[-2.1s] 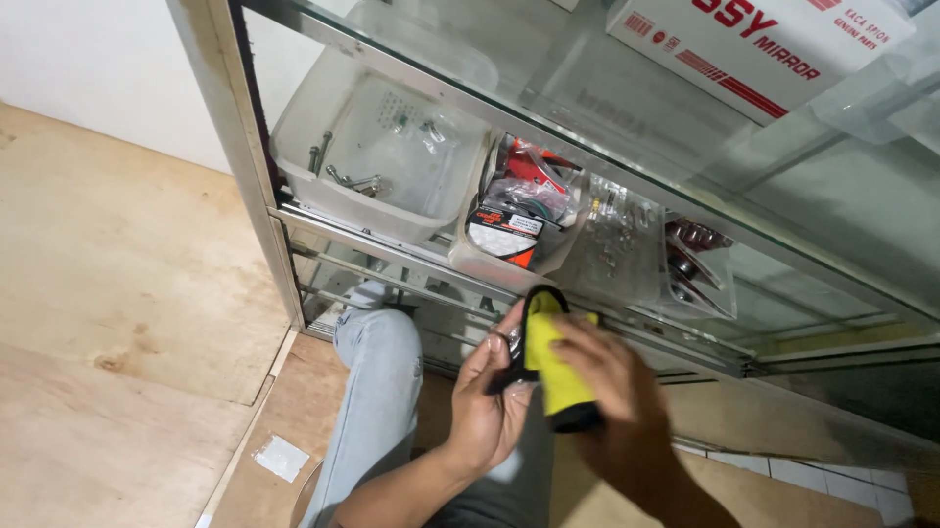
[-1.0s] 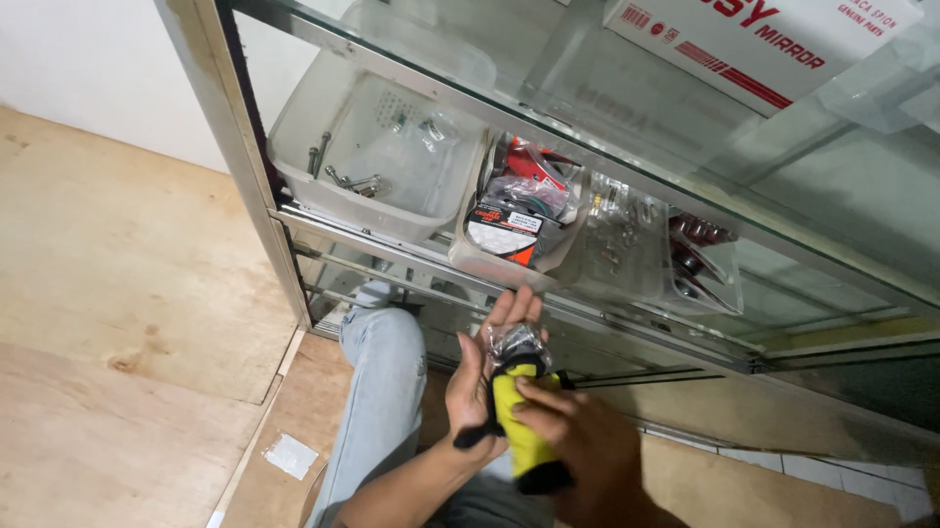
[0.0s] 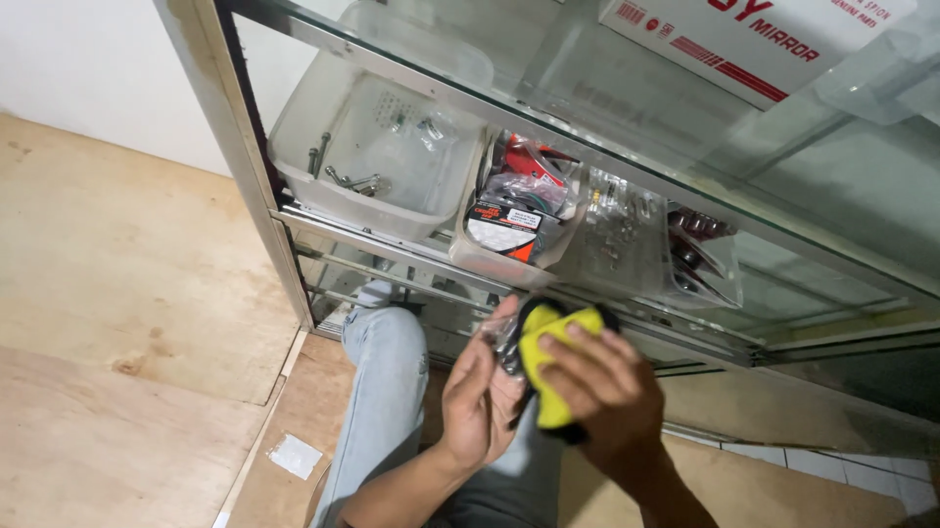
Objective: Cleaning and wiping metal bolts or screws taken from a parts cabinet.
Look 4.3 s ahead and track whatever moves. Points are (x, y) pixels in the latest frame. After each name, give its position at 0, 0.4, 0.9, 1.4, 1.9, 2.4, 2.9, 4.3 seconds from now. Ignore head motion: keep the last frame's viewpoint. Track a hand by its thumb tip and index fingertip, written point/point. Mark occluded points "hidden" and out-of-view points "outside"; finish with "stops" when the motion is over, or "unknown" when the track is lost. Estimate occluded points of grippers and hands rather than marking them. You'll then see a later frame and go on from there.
yellow cloth with black trim: (558, 364) (550, 382) (612, 341) (542, 420) (542, 365) (579, 430) (548, 428) (555, 386)
clear bag of bolts: (505, 345) (500, 343) (536, 363) (516, 344) (519, 346) (523, 348) (528, 354) hidden
left hand: (489, 346)/(515, 300) (511, 346)/(522, 300) (505, 342)/(538, 319) (487, 319)/(523, 299) (500, 337)/(531, 322) (491, 320)/(529, 298) (501, 322)/(538, 305) (507, 325)/(541, 299)
right hand: (551, 389)/(542, 371) (541, 411)/(539, 383) (576, 386)/(595, 352) (549, 445)/(540, 423) (542, 394)/(530, 372) (585, 470)/(574, 431) (544, 453)/(535, 423) (556, 431)/(554, 397)

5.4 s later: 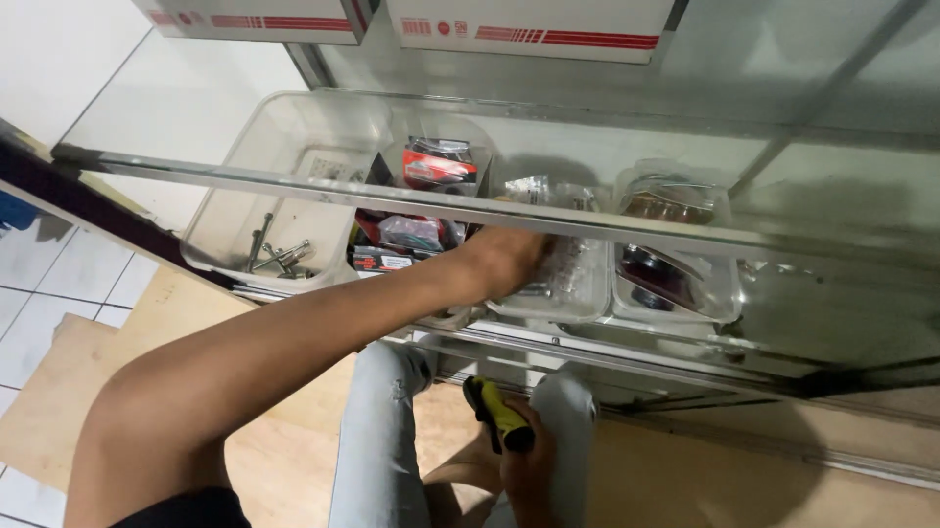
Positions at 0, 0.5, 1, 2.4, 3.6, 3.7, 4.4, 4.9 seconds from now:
yellow cloth with black trim: (501, 414) (497, 415) (496, 416) (495, 402) (482, 404) (482, 402) (458, 406) (454, 444)
long silver bolt: (254, 249) (254, 249) (254, 249) hidden (138, 254) (161, 268) (309, 360) (406, 420)
left hand: (533, 255)/(545, 247) (531, 279)/(537, 281) (529, 283)/(535, 281) (331, 182)/(329, 156) (188, 308)/(215, 259) (212, 372)/(233, 338) (437, 433)/(440, 440) (423, 440)/(431, 453)
right hand: (504, 429)/(510, 405) (504, 424)/(504, 405) (500, 428)/(503, 405) (499, 415)/(507, 391) (484, 418)/(494, 394) (484, 419)/(491, 394) (464, 455)/(458, 435) (442, 489)/(449, 460)

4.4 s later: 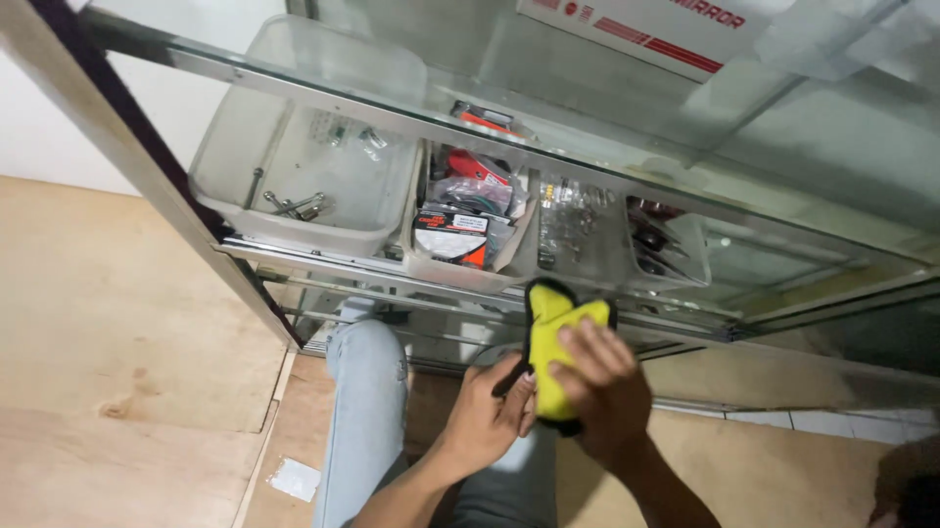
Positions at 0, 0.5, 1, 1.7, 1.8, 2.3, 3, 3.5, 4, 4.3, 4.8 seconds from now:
yellow cloth with black trim: (560, 349) (595, 373) (611, 407) (625, 404) (579, 389) (609, 413) (625, 413) (590, 447) (543, 426) (614, 389) (596, 418)
long silver bolt: (446, 298) (535, 359) (517, 351) (513, 356) (524, 375) (496, 342) (520, 363) (518, 367) (522, 362) (524, 359) (514, 357)
left hand: (531, 376)/(535, 383) (519, 384)/(526, 396) (501, 377)/(505, 376) (493, 376)/(505, 403) (504, 386)/(511, 409) (486, 375)/(505, 386) (509, 393)/(519, 397) (495, 392)/(499, 425) (494, 390)/(496, 423) (509, 390)/(518, 395) (494, 383)/(497, 367)
right hand: (565, 391)/(570, 372) (584, 414)/(594, 387) (641, 431)/(623, 404) (637, 420)/(625, 398) (578, 426)/(579, 399) (648, 436)/(621, 413) (640, 425)/(646, 397) (599, 466)/(594, 422) (545, 449)/(553, 425) (598, 410)/(630, 390) (600, 431)/(588, 404)

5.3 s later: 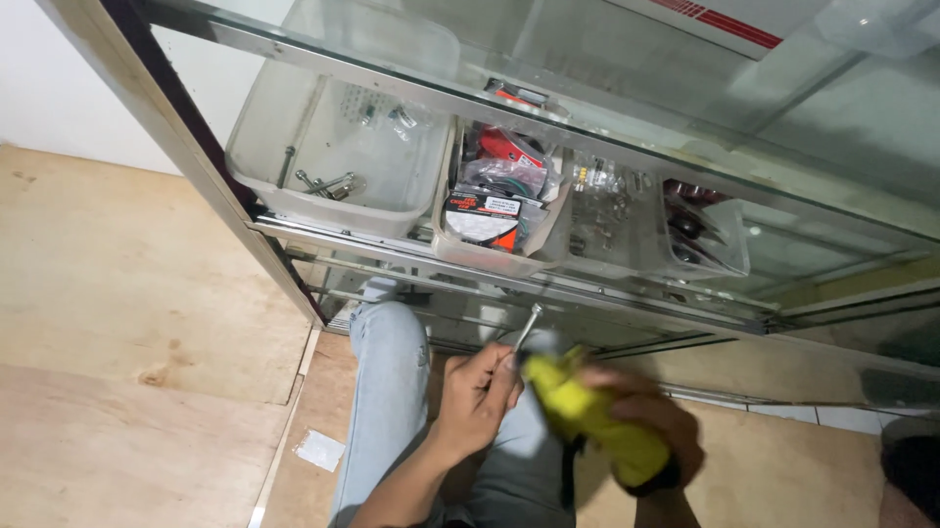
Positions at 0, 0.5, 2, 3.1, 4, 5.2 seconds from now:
yellow cloth with black trim: (602, 418) (622, 416) (548, 433) (645, 417) (508, 388) (474, 383)
long silver bolt: (526, 330) (537, 350) (540, 339) (545, 366) (610, 298) hidden
left hand: (509, 363)/(522, 366) (518, 376)/(517, 409) (520, 378)/(516, 357) (531, 391)/(532, 399) (614, 335)/(607, 329) (662, 254)/(648, 246)
right hand: (604, 439)/(596, 411) (652, 425)/(625, 405) (545, 439)/(553, 415) (663, 442)/(644, 417) (502, 406)/(500, 376) (484, 402)/(481, 367)

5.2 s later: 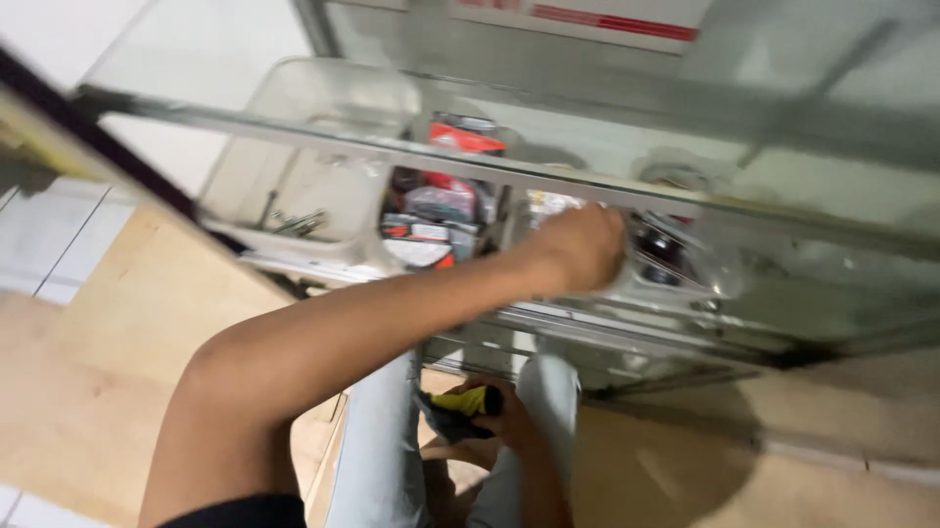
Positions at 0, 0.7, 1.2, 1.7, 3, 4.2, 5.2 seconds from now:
yellow cloth with black trim: (461, 408) (456, 401) (461, 401) (456, 401) (476, 368) (441, 358) (463, 354)
small shiny metal fastener: (304, 223) (304, 223) hidden hidden (433, 359) hidden (444, 329)
left hand: (609, 271)/(597, 262) (319, 157)/(328, 147) (341, 210)/(341, 193) (349, 195)/(348, 192) (438, 369)/(439, 369) (453, 363)/(454, 354) (444, 331)/(454, 335)
right hand: (471, 428)/(469, 391) (469, 410)/(461, 385) (473, 409)/(465, 380) (465, 411)/(456, 382) (472, 375)/(481, 346) (453, 368)/(441, 347) (471, 364)/(465, 343)

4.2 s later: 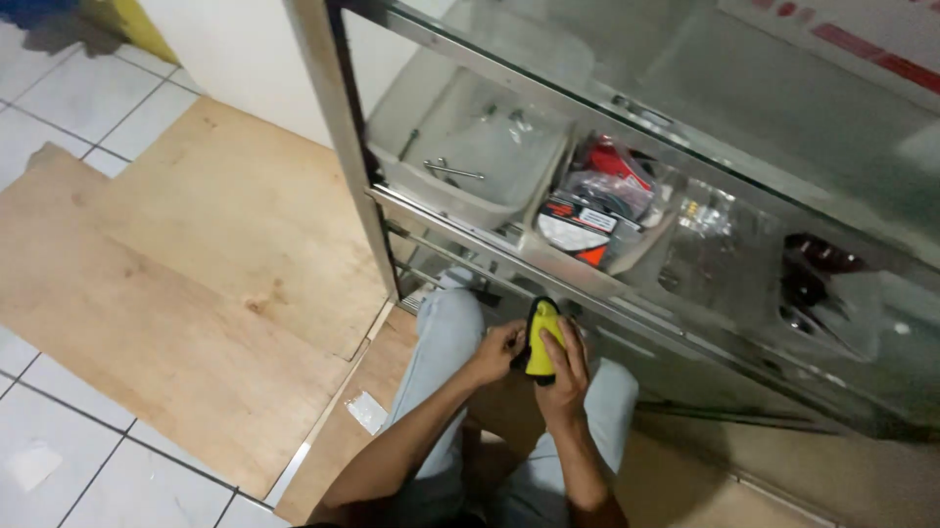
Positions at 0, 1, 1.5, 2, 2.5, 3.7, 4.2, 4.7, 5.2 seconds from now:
yellow cloth with black trim: (542, 340) (557, 340) (582, 338) (545, 346) (574, 335) (593, 342) (556, 359) (558, 372) (569, 371)
small shiny metal fastener: hidden (531, 309) (543, 314) (529, 316) (543, 321) (552, 325) (553, 304) hidden hidden
left hand: (527, 344)/(529, 335) (530, 311)/(535, 318) (541, 319)/(535, 312) (531, 321)/(537, 309) (550, 331)/(542, 317) (552, 324)/(558, 314) (544, 312)/(547, 301) (753, 339)/(770, 308) (750, 302)/(764, 269)
right hand: (548, 352)/(549, 329) (560, 352)/(564, 330) (570, 347)/(582, 328) (552, 357)/(552, 333) (568, 350)/(576, 318) (587, 352)/(593, 329) (566, 369)/(563, 341) (559, 373)/(565, 353) (569, 382)/(572, 358)

